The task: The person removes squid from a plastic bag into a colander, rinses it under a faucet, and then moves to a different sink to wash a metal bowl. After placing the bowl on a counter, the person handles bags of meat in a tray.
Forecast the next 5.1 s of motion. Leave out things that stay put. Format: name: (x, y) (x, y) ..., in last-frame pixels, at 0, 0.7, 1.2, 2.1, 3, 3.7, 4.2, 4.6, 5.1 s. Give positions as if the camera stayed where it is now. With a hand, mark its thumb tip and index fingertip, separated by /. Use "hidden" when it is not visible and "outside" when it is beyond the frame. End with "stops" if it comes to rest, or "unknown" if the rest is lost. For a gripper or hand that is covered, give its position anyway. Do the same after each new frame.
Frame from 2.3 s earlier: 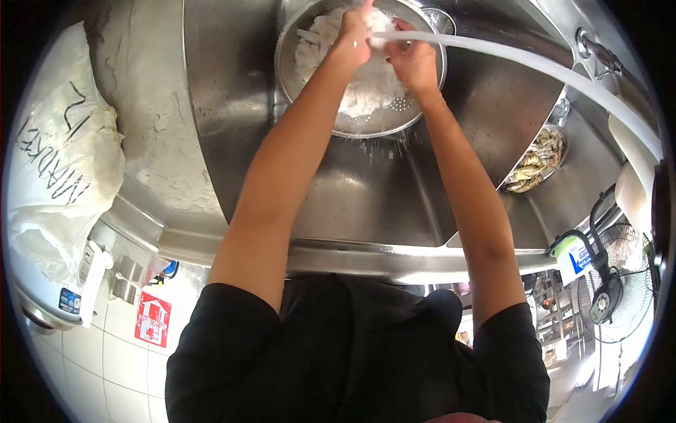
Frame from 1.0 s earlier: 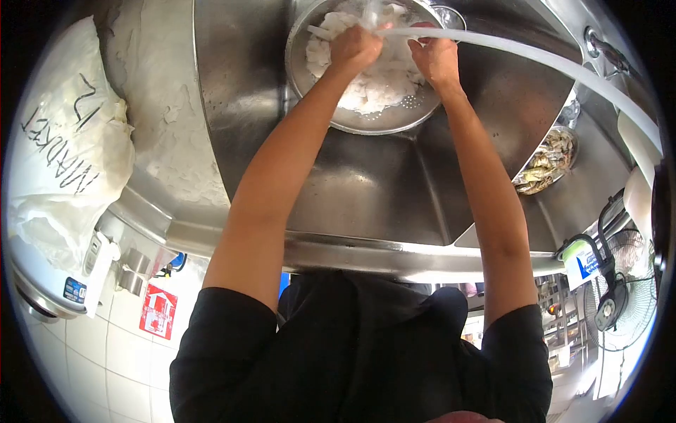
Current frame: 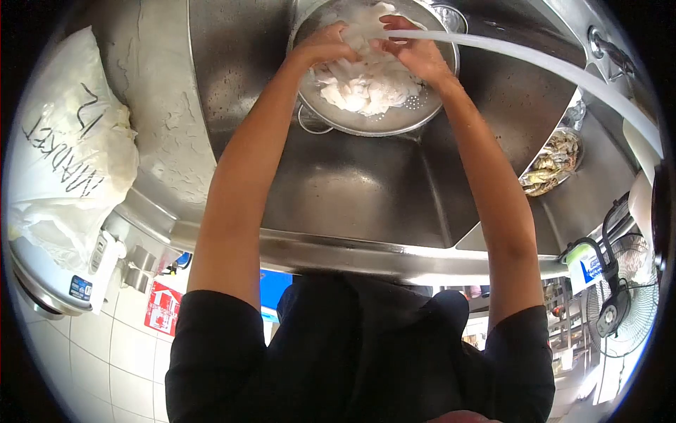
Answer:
left hand: (355, 57)/(349, 29) (379, 65)/(351, 26) (382, 66)/(381, 38) (397, 32)/(367, 11) (340, 28)/(352, 31) (367, 28)/(364, 26) (371, 36)/(360, 25) (346, 39)/(341, 36) (379, 47)/(370, 22)
right hand: (375, 42)/(381, 22) (378, 17)/(388, 18) (402, 34)/(394, 19) (386, 38)/(389, 39) (344, 32)/(371, 21) (367, 21)/(382, 32) (392, 29)/(387, 27) (416, 24)/(413, 19) (392, 11)/(377, 6)

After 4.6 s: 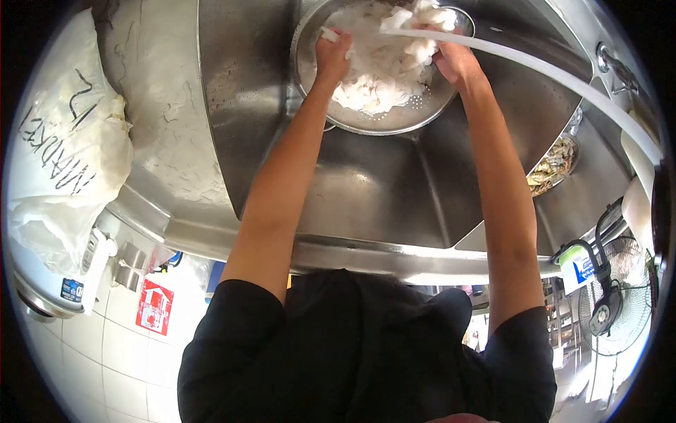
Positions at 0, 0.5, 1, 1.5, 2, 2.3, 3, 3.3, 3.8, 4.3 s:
left hand: (352, 35)/(346, 32) (392, 46)/(381, 20) (400, 49)/(384, 17) (370, 47)/(368, 31) (367, 34)/(360, 24) (356, 46)/(340, 27) (389, 37)/(379, 21) (382, 20)/(377, 18) (385, 20)/(372, 19) (357, 9)/(361, 17)
right hand: (426, 25)/(422, 20) (406, 11)/(389, 5) (404, 6)/(391, 9) (405, 31)/(399, 27) (420, 15)/(413, 13) (420, 10)/(411, 17) (421, 25)/(419, 22) (375, 48)/(384, 37) (374, 59)/(387, 42) (383, 47)/(382, 35)

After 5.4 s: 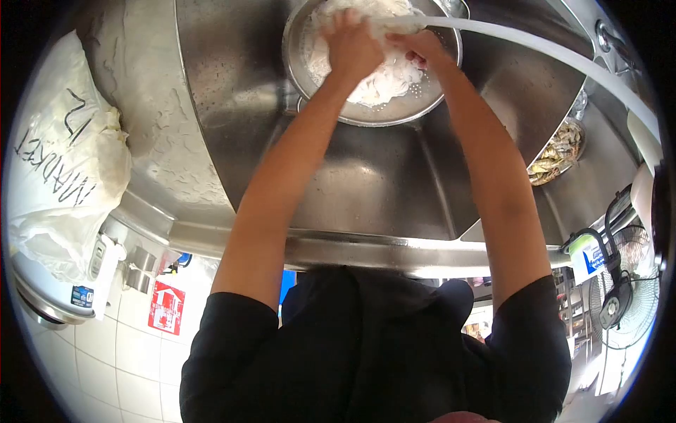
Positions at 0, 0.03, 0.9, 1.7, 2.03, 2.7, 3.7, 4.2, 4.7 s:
white squid pieces: (372, 55) (366, 54) (369, 51) (365, 48) (362, 41) (368, 49) (367, 49) (369, 41) (360, 43)
left hand: (375, 38)/(369, 13) (384, 42)/(382, 18) (379, 58)/(392, 46) (333, 34)/(341, 32) (356, 48)/(332, 24) (372, 32)/(353, 22) (364, 28)/(342, 10) (370, 35)/(353, 28) (336, 45)/(321, 39)
right hand: (386, 31)/(399, 34) (389, 31)/(400, 36) (420, 48)/(420, 38) (398, 36)/(393, 18) (373, 24)/(375, 18) (403, 47)/(403, 27) (393, 37)/(409, 21) (379, 44)/(423, 36) (357, 24)/(369, 3)

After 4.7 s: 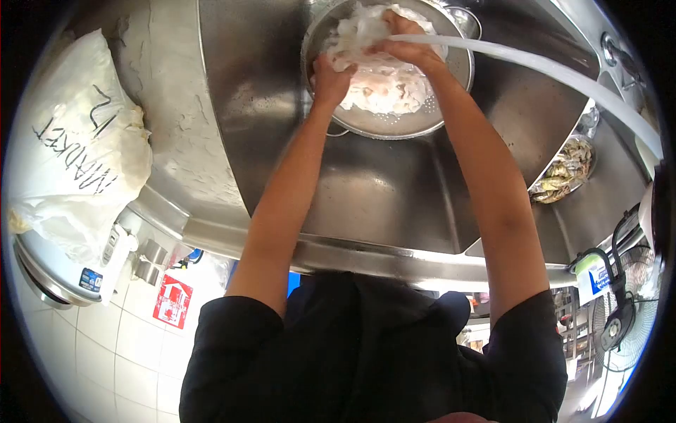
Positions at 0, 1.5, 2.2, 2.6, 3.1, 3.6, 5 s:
white squid pieces: (376, 57) (391, 64) (390, 59) (387, 58) (387, 58) (384, 62) (379, 64)
left hand: (352, 58)/(339, 52) (387, 42)/(385, 46) (362, 30)/(376, 35) (366, 33)/(364, 30) (372, 28)/(358, 21) (369, 44)/(354, 35) (378, 46)/(374, 35)
right hand: (372, 39)/(385, 19) (429, 46)/(430, 34) (398, 66)/(399, 34) (385, 64)/(412, 44) (386, 57)/(412, 52) (382, 43)/(411, 47) (399, 87)/(397, 82)

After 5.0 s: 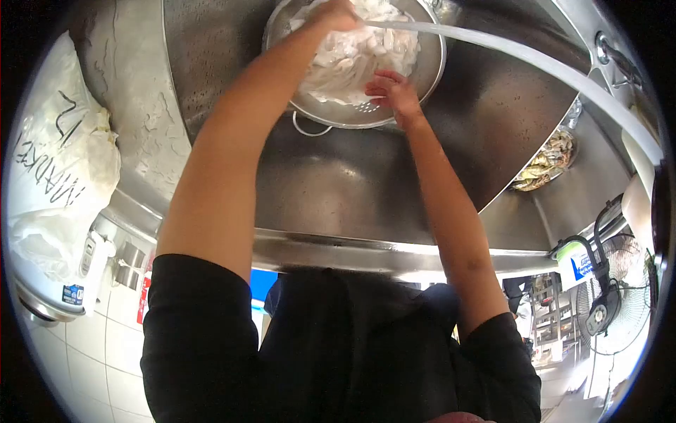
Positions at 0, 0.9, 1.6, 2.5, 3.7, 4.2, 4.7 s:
white squid pieces: (354, 53) (334, 42) (336, 45) (336, 42) (345, 51) (344, 56) (349, 65)
round steel colander: (355, 55) (324, 54) stops
left hand: (353, 34)/(350, 23) (337, 57)/(315, 53) (326, 67)/(321, 41) (346, 57)/(346, 49) (357, 52)/(342, 48) (348, 43)/(332, 27) (347, 47)/(337, 35)
right hand: (374, 76)/(373, 71) (330, 47)/(334, 26) (342, 25)/(343, 5) (346, 46)/(354, 22) (355, 50)/(351, 25) (345, 46)/(348, 25) (340, 48)/(345, 28)

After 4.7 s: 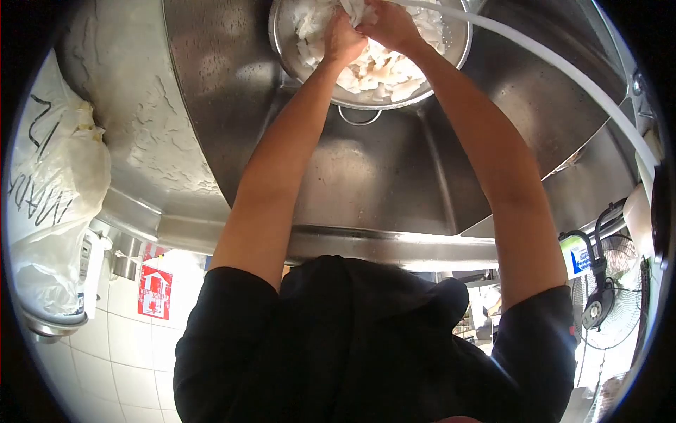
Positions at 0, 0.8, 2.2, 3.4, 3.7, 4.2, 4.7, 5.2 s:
white squid pieces: (370, 42) (374, 35) (384, 27) (393, 28) (391, 30) (392, 25) (387, 21) (387, 21)
left hand: (368, 24)/(356, 9) (385, 32)/(371, 9) (408, 41)/(407, 21) (410, 65)/(408, 36) (410, 70)/(408, 34) (408, 58)/(402, 24) (406, 55)/(406, 27) (414, 44)/(410, 16)
right hand: (363, 24)/(367, 3) (417, 23)/(421, 0) (407, 12)/outside (414, 20)/outside (418, 17)/outside (410, 11)/outside outside (409, 4)/outside

